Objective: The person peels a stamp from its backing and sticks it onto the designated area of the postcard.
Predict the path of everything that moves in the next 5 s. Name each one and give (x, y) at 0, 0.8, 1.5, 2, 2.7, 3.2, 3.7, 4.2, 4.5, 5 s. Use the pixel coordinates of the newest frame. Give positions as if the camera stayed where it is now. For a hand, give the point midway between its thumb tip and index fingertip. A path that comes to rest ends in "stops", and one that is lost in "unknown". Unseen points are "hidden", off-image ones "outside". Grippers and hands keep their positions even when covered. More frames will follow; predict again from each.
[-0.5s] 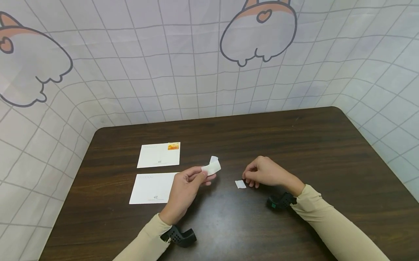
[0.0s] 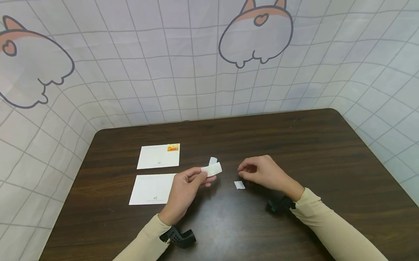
yellow stamp with white back: (212, 170) (215, 171) (215, 173) (215, 170) (213, 166) (208, 166) (197, 166) (184, 168) (178, 170) (169, 176)
left hand: (209, 170) (210, 170) (211, 171) (208, 169) (203, 172) (187, 171) (168, 172) (154, 177) (150, 180) (148, 182)
right hand: (238, 172) (225, 168) (223, 174) (223, 169) (221, 162) (215, 162) (204, 164) (192, 166) (186, 167) (177, 172)

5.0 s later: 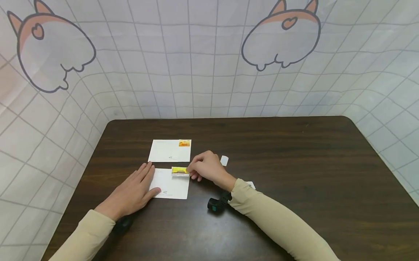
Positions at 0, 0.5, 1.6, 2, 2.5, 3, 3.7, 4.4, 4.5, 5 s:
right hand: (189, 169) (187, 172) (187, 173) (187, 173) (188, 174) (188, 175) (189, 171) (178, 170) (175, 172) (173, 176)

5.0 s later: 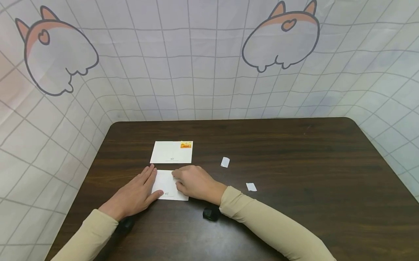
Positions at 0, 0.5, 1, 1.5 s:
right hand: (176, 176) (171, 186) unknown

